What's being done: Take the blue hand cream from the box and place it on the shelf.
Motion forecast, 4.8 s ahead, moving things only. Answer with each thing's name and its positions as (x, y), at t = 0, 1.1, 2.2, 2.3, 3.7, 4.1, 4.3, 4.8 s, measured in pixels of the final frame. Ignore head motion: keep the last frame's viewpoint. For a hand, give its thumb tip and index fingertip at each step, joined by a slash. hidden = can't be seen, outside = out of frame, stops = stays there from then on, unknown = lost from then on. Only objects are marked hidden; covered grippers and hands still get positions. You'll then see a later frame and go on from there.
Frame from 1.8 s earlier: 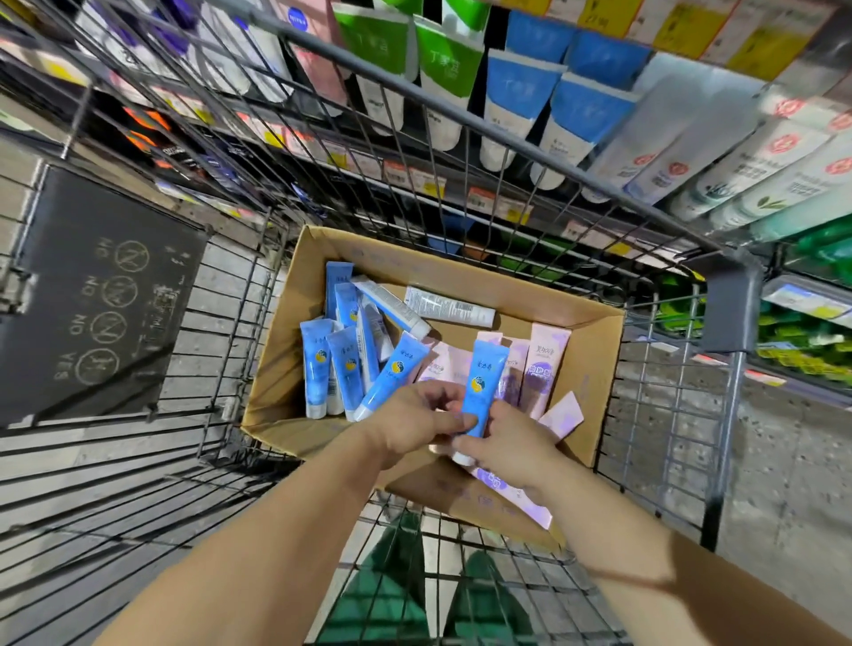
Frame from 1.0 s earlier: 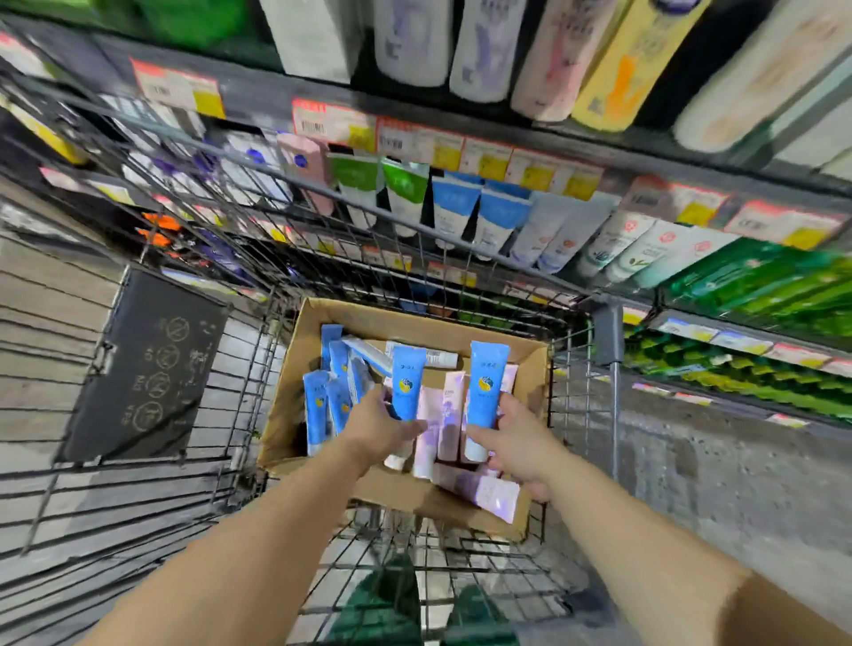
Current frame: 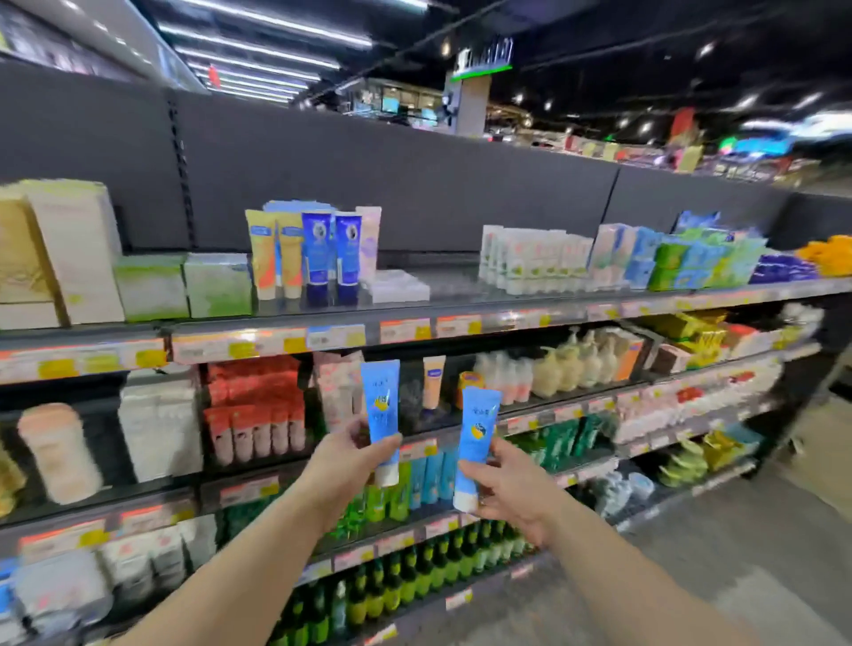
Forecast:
blue hand cream tube: (474, 446) (451, 241) (430, 253) stops
blue hand cream tube: (383, 417) (402, 246) (425, 245) (424, 245) (447, 245) (443, 248) stops
left hand: (402, 441)/(397, 432) (415, 258)/(411, 255) (438, 256)/(431, 252) (438, 255)/(431, 252) (455, 289)/(449, 282) stops
right hand: (457, 464)/(457, 449) (442, 253)/(444, 247) (428, 263)/(427, 253) (427, 264)/(426, 254) (444, 244)/(445, 234) (442, 247)/(440, 238) (441, 250)/(439, 241) (445, 246)/(453, 232)

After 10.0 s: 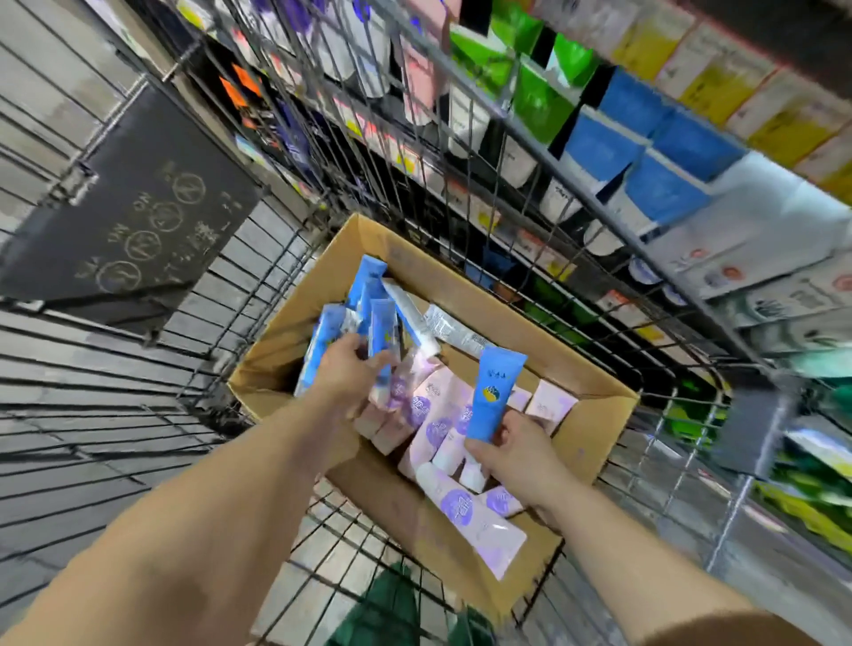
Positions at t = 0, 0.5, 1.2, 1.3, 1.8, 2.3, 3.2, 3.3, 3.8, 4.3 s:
blue hand cream tube: (489, 406) (609, 343) hidden hidden hidden hidden hidden hidden hidden hidden
blue hand cream tube: (382, 346) (525, 322) hidden hidden hidden hidden hidden hidden hidden hidden
left hand: (393, 352)/(377, 363) (541, 362)/(552, 351) unknown
right hand: (463, 439)/(474, 427) (576, 438)/(605, 399) unknown

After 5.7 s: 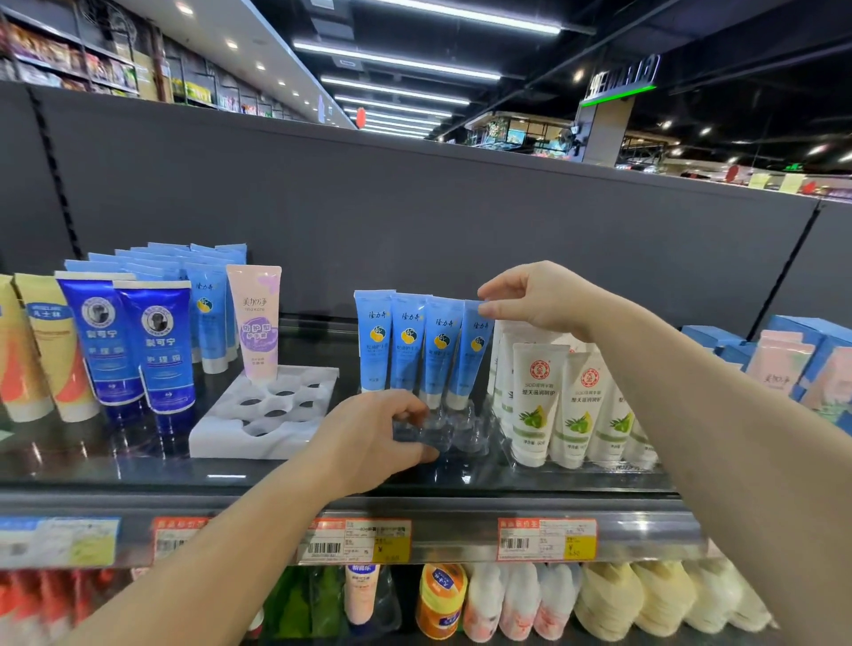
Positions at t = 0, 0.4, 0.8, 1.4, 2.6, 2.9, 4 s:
left hand: (435, 443)/(434, 413) (411, 426)/(409, 392) (125, 589)/(140, 526) unknown
right hand: (480, 308)/(476, 294) (428, 331)/(436, 299) (175, 540)/(210, 465) unknown

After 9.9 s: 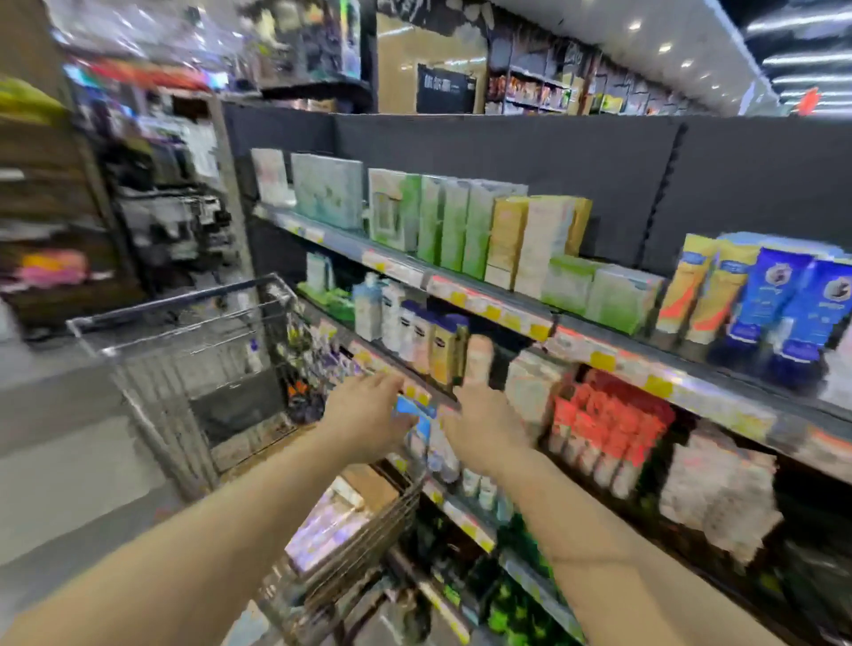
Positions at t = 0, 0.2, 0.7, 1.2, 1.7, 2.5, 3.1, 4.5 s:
blue hand cream tube: hidden hidden (302, 472) (302, 472) (302, 474) (349, 471) (353, 469) outside
blue hand cream tube: hidden hidden (316, 476) (316, 476) (316, 476) (319, 462) (330, 463) outside
left hand: (423, 409)/(403, 379) (324, 417)/(308, 381) (280, 395)/(269, 373) (292, 429)/(288, 423) (296, 478)/(291, 482) (331, 465)/(324, 466) (335, 470)/(325, 467) outside
right hand: (443, 407)/(454, 403) (345, 410)/(365, 397) (308, 390)/(321, 378) (329, 422)/(339, 423) (323, 479)/(334, 482) (332, 483)/(337, 477) (335, 479)/(341, 474) outside

